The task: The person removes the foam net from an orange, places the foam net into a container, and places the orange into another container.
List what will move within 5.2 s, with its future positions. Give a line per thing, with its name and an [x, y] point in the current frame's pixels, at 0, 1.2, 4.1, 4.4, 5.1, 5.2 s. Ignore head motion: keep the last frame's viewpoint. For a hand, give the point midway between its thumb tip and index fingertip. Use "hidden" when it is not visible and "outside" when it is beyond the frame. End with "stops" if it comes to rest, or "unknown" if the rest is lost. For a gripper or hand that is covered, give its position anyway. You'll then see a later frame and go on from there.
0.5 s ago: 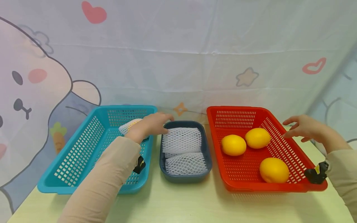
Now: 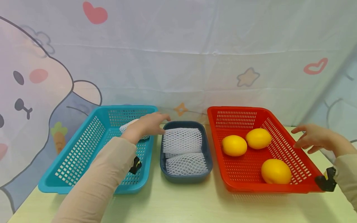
white foam net: [130, 127] [130, 127] [144, 128] stops
left hand: [168, 126] [150, 126] [146, 127] stops

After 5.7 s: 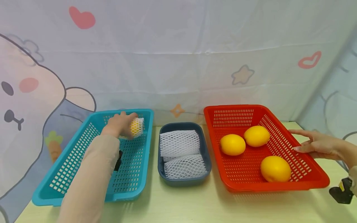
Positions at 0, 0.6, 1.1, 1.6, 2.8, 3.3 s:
orange: [132, 127] [131, 124] [133, 122] [133, 119] [149, 114] hidden
white foam net: [134, 127] [134, 124] [137, 122] [137, 119] [152, 113] hidden
left hand: [137, 125] [136, 122] [140, 120] [140, 117] [154, 113] unknown

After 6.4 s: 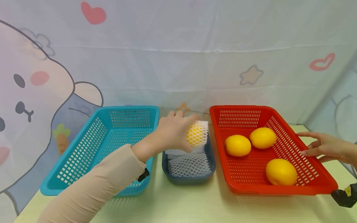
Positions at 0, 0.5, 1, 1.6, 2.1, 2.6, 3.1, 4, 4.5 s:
orange: [191, 134] [193, 136] [193, 135] [192, 134] [193, 133] [194, 134] [195, 135] [199, 135] [200, 135]
white foam net: [195, 134] [196, 136] [196, 135] [195, 134] [196, 133] [198, 135] [199, 135] [202, 134] [203, 134]
left hand: [194, 132] [195, 134] [197, 133] [196, 132] [197, 131] [198, 132] [199, 132] [200, 133] [203, 132]
right hand: [290, 141] [290, 137] [284, 131] [267, 126] [252, 123] [239, 122] [227, 126] [213, 131] [211, 126]

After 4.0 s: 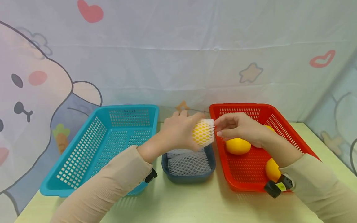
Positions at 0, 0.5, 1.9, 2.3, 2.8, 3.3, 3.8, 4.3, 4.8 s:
orange: [199, 133] [200, 133] [202, 131] [205, 131] [204, 131] [205, 130] stops
right hand: [213, 129] [210, 124] [202, 123] [199, 125] [201, 124] [203, 123] [204, 122] [206, 123] [207, 124]

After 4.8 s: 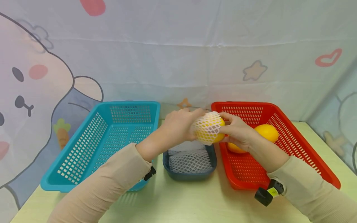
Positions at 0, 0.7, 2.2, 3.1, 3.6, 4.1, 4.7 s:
orange: [210, 128] [213, 129] [225, 128] [243, 124] [248, 118] stops
white foam net: [206, 128] [202, 128] [192, 131] [192, 134] [192, 134] [190, 131] [192, 121]
left hand: [201, 126] [195, 125] [184, 129] [186, 132] [186, 131] [185, 127] [187, 116]
right hand: [209, 122] [210, 121] [220, 120] [236, 118] [241, 111] stops

